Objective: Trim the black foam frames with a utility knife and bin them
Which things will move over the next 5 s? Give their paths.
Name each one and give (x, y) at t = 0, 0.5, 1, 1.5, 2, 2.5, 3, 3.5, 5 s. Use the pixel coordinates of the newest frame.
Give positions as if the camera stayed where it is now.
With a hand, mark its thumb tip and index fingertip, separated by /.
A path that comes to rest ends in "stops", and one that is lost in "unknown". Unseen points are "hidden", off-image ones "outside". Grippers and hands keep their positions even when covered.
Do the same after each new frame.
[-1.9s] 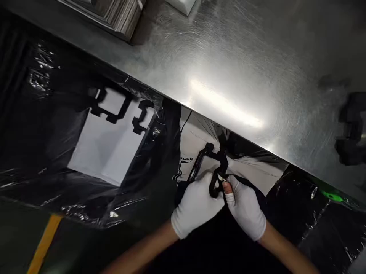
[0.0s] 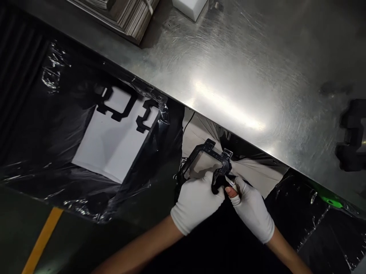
black foam frame: (204, 167) (209, 167) (209, 168) (210, 169) (219, 172) (219, 173) (218, 173) hidden (307, 75)
utility knife: (230, 183) (229, 180) (230, 179) (229, 182) (225, 185) (222, 186) (238, 186) (330, 173) (275, 109)
left hand: (217, 186)/(211, 181) (224, 184)/(219, 187) (224, 185)/(220, 185) (222, 190)/(220, 188) (225, 194)/(223, 196) (225, 196)/(223, 197) (226, 181)/(221, 195) unknown
right hand: (227, 186)/(232, 195) (226, 179)/(230, 187) (224, 178)/(229, 187) (222, 186)/(227, 189) (224, 187)/(224, 195) (224, 188)/(224, 196) (239, 192)/(242, 202) (325, 170)/(307, 167) (282, 115)/(277, 113)

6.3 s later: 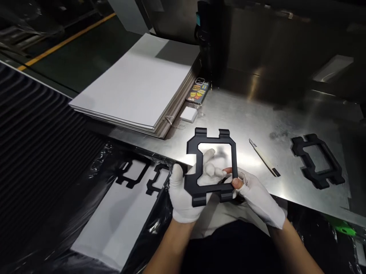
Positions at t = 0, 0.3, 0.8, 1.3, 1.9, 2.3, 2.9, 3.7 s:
black foam frame: (212, 166) (203, 167) (192, 175) (164, 182) (172, 194) (179, 215) (180, 213) (177, 204)
white sponge block: (189, 114) (189, 114) (189, 114) (189, 114) (184, 174) (182, 191) (184, 196) (222, 147)
left hand: (178, 164)/(207, 154) (164, 168)/(198, 158) (172, 204)/(183, 181) (184, 207)/(180, 179) (181, 223)/(176, 188) (184, 240)/(190, 204) (185, 237)/(194, 210) (183, 235)/(188, 215)
right hand: (230, 178)/(222, 174) (221, 177)/(216, 173) (208, 183)/(208, 177) (197, 129)/(196, 123) (180, 178)/(176, 157) (183, 207)/(167, 187) (187, 204)/(172, 187) (212, 157)/(211, 140)

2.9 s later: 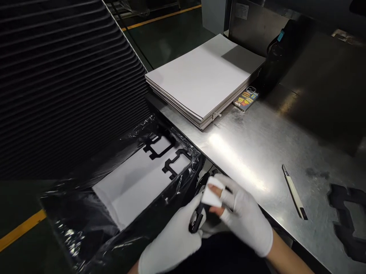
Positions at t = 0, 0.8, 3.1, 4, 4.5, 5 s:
black foam frame: (200, 205) (200, 196) (200, 190) (145, 175) (135, 201) (145, 200)
white sponge block: (213, 193) (261, 162) (192, 213) (250, 184) (249, 183) (232, 111)
left hand: (200, 232)/(214, 210) (199, 229)/(207, 212) (206, 228)/(210, 196) (126, 183)/(131, 177) (139, 192)/(138, 183) (142, 190)/(141, 181)
right hand: (214, 202)/(207, 180) (250, 167)/(255, 151) (195, 217)/(186, 197) (244, 194)/(247, 176) (246, 190)/(249, 176) (230, 129)/(235, 116)

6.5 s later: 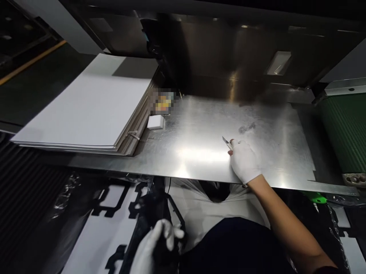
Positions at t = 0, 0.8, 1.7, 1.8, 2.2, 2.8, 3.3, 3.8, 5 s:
black foam frame: (157, 225) (206, 219) (205, 211) (204, 211) (200, 217) (199, 219) (198, 220) (162, 186) (214, 156)
utility knife: (229, 145) (215, 234) (213, 224) (212, 224) (225, 229) (222, 238) (223, 231) (256, 189) (229, 156)
left hand: (162, 219)/(168, 234) (219, 242)/(217, 240) (217, 233)/(215, 235) (216, 233)/(215, 234) (216, 238)/(214, 232) (218, 236)/(211, 240) (218, 231)/(211, 238) (155, 197)/(167, 226) (212, 150)/(218, 168)
right hand: (232, 152)/(231, 147) (214, 233)/(222, 245) (213, 227)/(216, 239) (213, 226)/(217, 239) (224, 229)/(232, 243) (222, 237)/(230, 247) (222, 230)/(230, 243) (254, 189)/(258, 198) (234, 157)/(234, 157)

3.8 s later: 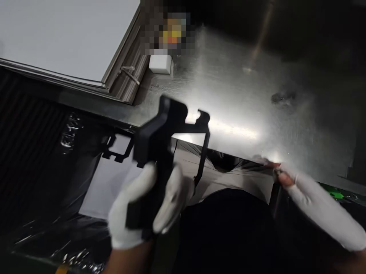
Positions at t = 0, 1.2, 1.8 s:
black foam frame: (169, 156) (241, 125) (219, 133)
utility knife: (277, 174) (254, 129) (283, 126)
left hand: (156, 167)/(174, 206) (238, 116)/(244, 142) (183, 130)/(191, 158)
right hand: (277, 174)/(275, 183) (258, 132)/(254, 132) (266, 129)/(224, 128)

